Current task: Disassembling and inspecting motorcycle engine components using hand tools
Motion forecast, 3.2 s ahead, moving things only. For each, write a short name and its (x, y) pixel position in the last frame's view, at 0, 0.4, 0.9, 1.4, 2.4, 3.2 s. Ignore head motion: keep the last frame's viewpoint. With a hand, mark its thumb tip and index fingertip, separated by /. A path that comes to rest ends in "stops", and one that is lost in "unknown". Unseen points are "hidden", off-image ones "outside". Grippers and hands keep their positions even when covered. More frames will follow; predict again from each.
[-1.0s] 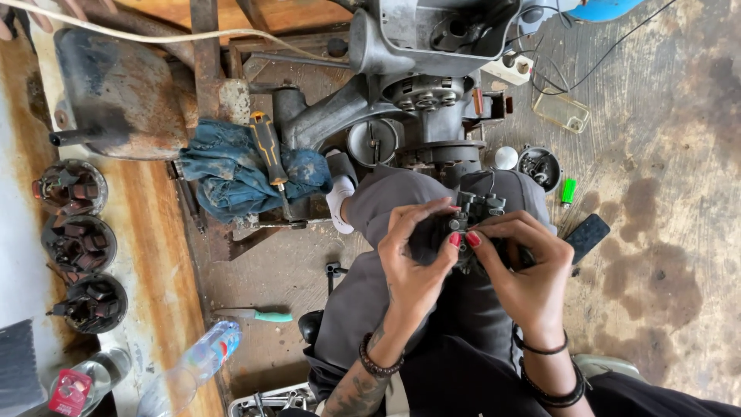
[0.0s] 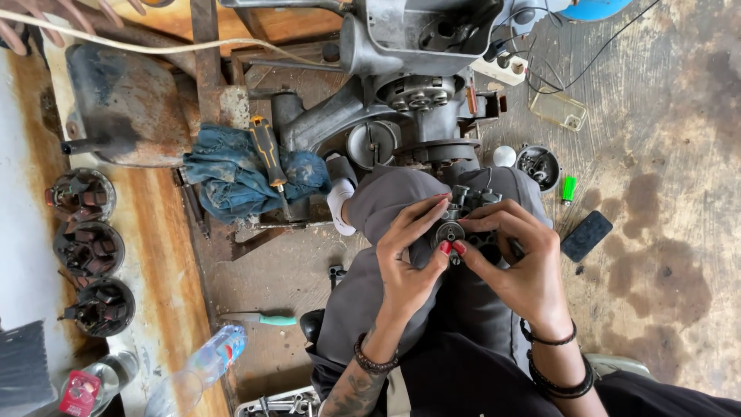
small metal carburetor cover with round filter housing: (449, 236) (451, 230) (459, 205) (459, 218) (450, 214) (451, 213)
small round metal cap: (516, 248) (516, 236) (530, 206) (500, 207) (460, 213) (462, 214)
left hand: (453, 240)/(448, 206) (455, 240)/(447, 197) (457, 215)/(466, 186) (467, 228)/(465, 197) (458, 226)/(451, 196) (461, 225)/(450, 196)
right hand: (456, 240)/(463, 229) (465, 230)/(465, 217) (534, 225)/(519, 183) (504, 210)/(524, 200) (471, 231)/(462, 225) (466, 226)/(466, 207)

